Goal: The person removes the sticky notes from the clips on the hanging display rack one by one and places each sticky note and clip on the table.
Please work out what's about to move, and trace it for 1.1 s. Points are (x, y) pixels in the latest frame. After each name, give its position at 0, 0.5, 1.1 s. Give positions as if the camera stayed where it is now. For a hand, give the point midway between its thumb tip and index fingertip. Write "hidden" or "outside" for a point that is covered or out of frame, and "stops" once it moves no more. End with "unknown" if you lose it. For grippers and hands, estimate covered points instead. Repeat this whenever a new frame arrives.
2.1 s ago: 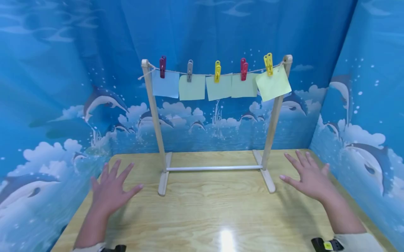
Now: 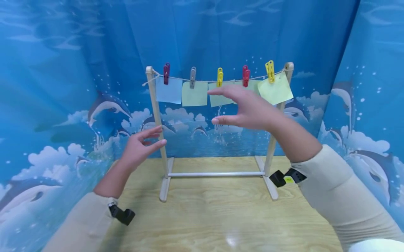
left hand: (164, 133) (173, 125) (175, 114)
right hand: (210, 107) (191, 88) (170, 72)

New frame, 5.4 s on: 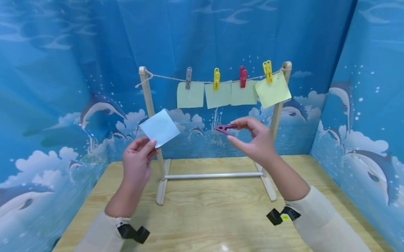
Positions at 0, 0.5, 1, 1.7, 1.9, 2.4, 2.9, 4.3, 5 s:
blue sticky note: (160, 128) (153, 144) (141, 161) (137, 172) (136, 175) (135, 184) (134, 186) (137, 187) (140, 189)
maroon clothespin: (225, 129) (248, 146) (276, 158) (297, 166) (300, 170) (302, 178) (297, 183) (292, 187) (291, 188)
left hand: (151, 137) (142, 150) (129, 164) (125, 175) (125, 178) (125, 187) (125, 190) (128, 193) (130, 185)
right hand: (229, 131) (253, 149) (279, 160) (299, 169) (304, 172) (304, 182) (300, 185) (297, 190) (295, 182)

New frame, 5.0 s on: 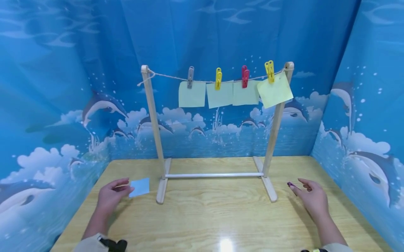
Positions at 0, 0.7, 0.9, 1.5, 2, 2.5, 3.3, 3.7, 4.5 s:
left hand: (130, 184) (143, 163) (147, 160) (160, 149) (171, 137) (178, 125) (182, 109) (182, 105) unknown
right hand: (295, 183) (275, 163) (271, 159) (252, 143) (237, 124) (227, 109) (207, 81) (197, 73) unknown

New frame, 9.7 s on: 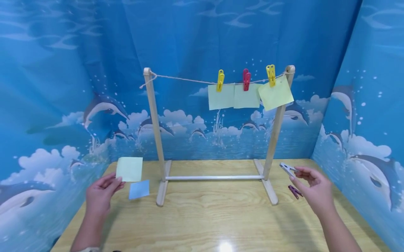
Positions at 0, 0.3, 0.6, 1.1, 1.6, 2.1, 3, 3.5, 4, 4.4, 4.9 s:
green sticky note: (129, 169) (123, 176) (120, 183) (116, 188) (118, 191) (120, 192) stops
gray clothespin: (287, 169) (290, 176) (291, 183) (290, 192) (290, 198) stops
left hand: (119, 175) (113, 181) (109, 189) (105, 196) (109, 197) (107, 198) (120, 181) (136, 175) (149, 168) (156, 163) (169, 154)
right hand: (293, 172) (294, 179) (295, 186) (294, 197) (295, 202) (294, 202) (291, 190) (285, 182) (280, 173) (276, 167) (270, 154)

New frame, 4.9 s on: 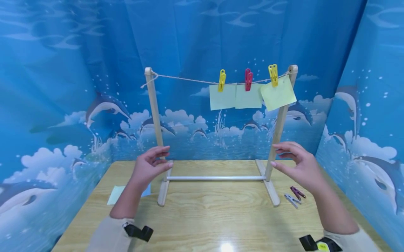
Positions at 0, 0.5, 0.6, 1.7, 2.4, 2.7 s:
left hand: (170, 154) (184, 143) (187, 140) (202, 122) (206, 111) (209, 106)
right hand: (272, 154) (266, 138) (263, 133) (248, 104) (236, 85) (231, 75)

